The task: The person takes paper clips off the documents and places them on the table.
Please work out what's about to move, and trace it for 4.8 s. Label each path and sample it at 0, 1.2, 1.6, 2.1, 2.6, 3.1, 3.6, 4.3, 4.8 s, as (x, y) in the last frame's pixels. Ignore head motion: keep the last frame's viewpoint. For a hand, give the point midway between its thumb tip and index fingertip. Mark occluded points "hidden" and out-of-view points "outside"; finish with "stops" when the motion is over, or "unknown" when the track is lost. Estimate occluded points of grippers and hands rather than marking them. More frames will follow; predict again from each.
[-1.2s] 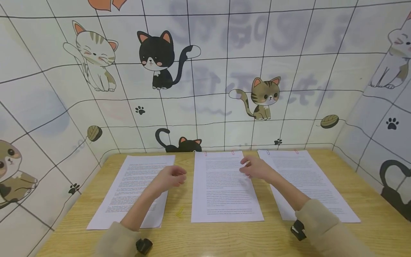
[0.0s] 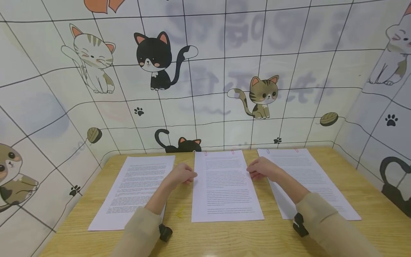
white printed document: (223, 185) (224, 182) (228, 177) (225, 175) (224, 174) (227, 174) (230, 177) (232, 178) (229, 183)
pink paper clip: (205, 153) (205, 151) (205, 140) (202, 135) (200, 130) (205, 127) (208, 130) (210, 131) (203, 141)
pink paper clip: (232, 152) (232, 142) (236, 134) (234, 129) (236, 126) (245, 126) (249, 128) (253, 130) (248, 135)
left hand: (198, 176) (199, 173) (199, 173) (197, 173) (196, 171) (197, 171) (200, 175) (201, 174) (195, 157)
right hand: (250, 170) (249, 166) (252, 162) (251, 159) (252, 160) (258, 166) (259, 167) (260, 167) (256, 169)

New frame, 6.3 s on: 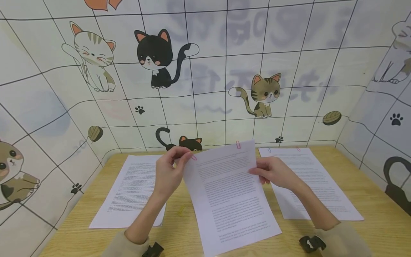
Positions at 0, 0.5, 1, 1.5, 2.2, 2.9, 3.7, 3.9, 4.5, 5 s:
pink paper clip: (193, 157) (182, 150) (184, 158) (181, 178) (177, 193) (175, 203) stops
pink paper clip: (238, 145) (240, 143) (244, 139) (246, 136) (245, 138) (243, 139) (242, 140) stops
left hand: (194, 154) (184, 149) (187, 155) (185, 174) (180, 190) (178, 200) (177, 191) (179, 184) (192, 167) (204, 155)
right hand: (252, 172) (255, 171) (259, 170) (260, 169) (259, 169) (257, 169) (256, 170) stops

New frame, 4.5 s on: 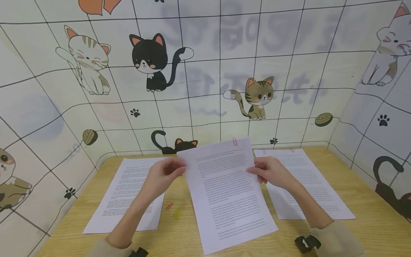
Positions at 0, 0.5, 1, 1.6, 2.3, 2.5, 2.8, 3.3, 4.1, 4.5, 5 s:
pink paper clip: (235, 142) (234, 142) (232, 144) (232, 145) (229, 150) (230, 150) (228, 149) (222, 142) (209, 153) (199, 162) (191, 172)
left hand: (188, 169) (199, 157) (211, 147) (225, 142) (231, 149) (231, 149) (230, 148) (222, 140) (212, 152) (203, 159) (194, 168)

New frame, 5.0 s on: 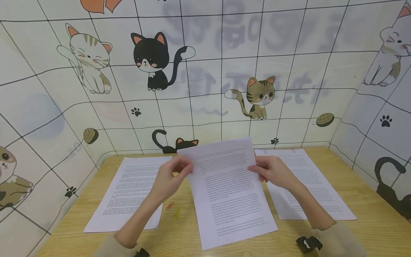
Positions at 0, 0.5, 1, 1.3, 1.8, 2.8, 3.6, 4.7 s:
white printed document: (227, 191) (227, 190) (227, 191) (227, 191) (227, 191) (226, 191) (225, 187) (221, 170)
pink paper clip: (192, 171) (184, 180) (178, 192) (176, 200) (173, 209) (171, 214) stops
left hand: (195, 168) (187, 177) (182, 189) (181, 196) (177, 206) (176, 200) (190, 185) (192, 175)

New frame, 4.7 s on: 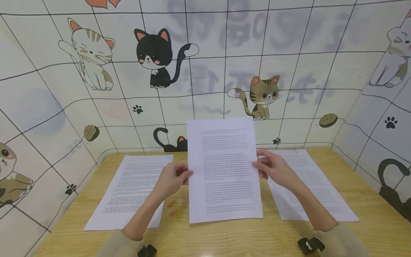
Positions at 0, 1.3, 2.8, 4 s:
white printed document: (223, 169) (221, 175) (222, 184) (222, 184)
left hand: (195, 175) (195, 172) (195, 183) (203, 172)
right hand: (254, 162) (249, 171) (251, 181) (263, 173)

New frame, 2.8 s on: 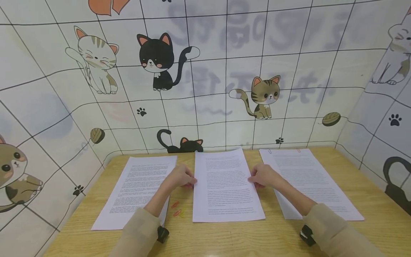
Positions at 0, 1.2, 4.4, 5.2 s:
left hand: (198, 183) (205, 172) (272, 176) (275, 179)
right hand: (253, 180) (265, 173) unknown

